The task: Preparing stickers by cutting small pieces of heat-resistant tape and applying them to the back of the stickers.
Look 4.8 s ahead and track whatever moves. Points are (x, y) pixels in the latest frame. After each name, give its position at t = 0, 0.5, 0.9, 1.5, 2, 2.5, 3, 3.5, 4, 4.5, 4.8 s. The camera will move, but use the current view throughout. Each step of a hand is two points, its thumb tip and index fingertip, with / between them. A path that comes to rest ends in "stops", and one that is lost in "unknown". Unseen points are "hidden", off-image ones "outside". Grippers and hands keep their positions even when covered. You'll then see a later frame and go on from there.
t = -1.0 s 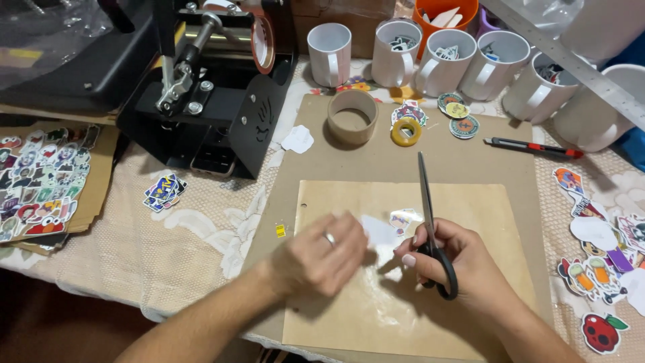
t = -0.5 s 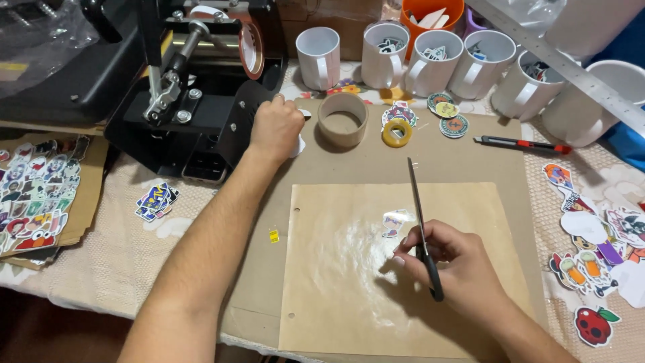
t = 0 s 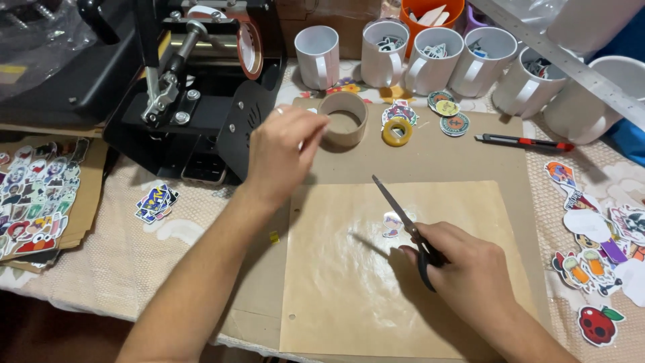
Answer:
black-handled scissors: (412, 230) (415, 233) (438, 198) stops
irregular white-backed character sticker: (392, 225) (392, 225) (392, 225) (399, 213) (408, 259) (417, 263) (411, 237) (384, 237) (297, 104) stops
left hand: (323, 128)/(324, 126) (377, 186)/(376, 187) (353, 201)/(364, 198) (347, 211)/(356, 203) (397, 309)/(403, 263) (402, 305)/(408, 263) (386, 286)/(403, 246) (374, 235)/(374, 242) (369, 266)/(353, 271) (362, 255)/(337, 267) (364, 266)/(351, 281)
right hand: (409, 249)/(413, 233) (415, 245)/(418, 233) (450, 226)/(443, 197) (403, 217)/(402, 216) (419, 236)/(413, 260) (424, 237)/(417, 261) (408, 260)/(399, 240) (394, 256)/(392, 237) (322, 95)/(310, 97) (299, 94)/(295, 98) (304, 84)/(294, 93)

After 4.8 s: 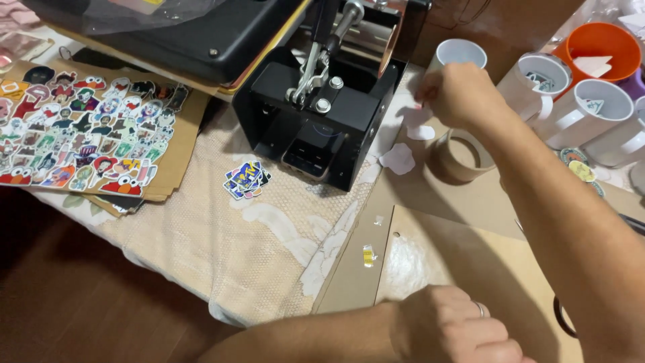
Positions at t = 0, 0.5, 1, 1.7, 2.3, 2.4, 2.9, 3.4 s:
black-handled scissors: (546, 277) (546, 277) (546, 277) (584, 281) (638, 286) stops
irregular white-backed character sticker: (414, 115) (373, 187) stops
wide brown tape roll: (463, 155) (463, 155) (463, 155) (463, 155) (462, 146) (465, 152) (552, 248) (537, 250)
left hand: (525, 346)/(489, 350) outside/(479, 355) (491, 320)/(463, 310) (421, 358)/(430, 286) (395, 313)/(381, 251) (385, 311)/(375, 249) (367, 263)/(373, 245) (370, 254)/(368, 259)
right hand: (435, 99)/(418, 105) (391, 184)/(390, 180) (506, 285)/(526, 247) (583, 320)/(600, 294) (464, 173)/(470, 159) (475, 176)/(477, 179) (580, 289)/(580, 271) (545, 291)/(551, 273)

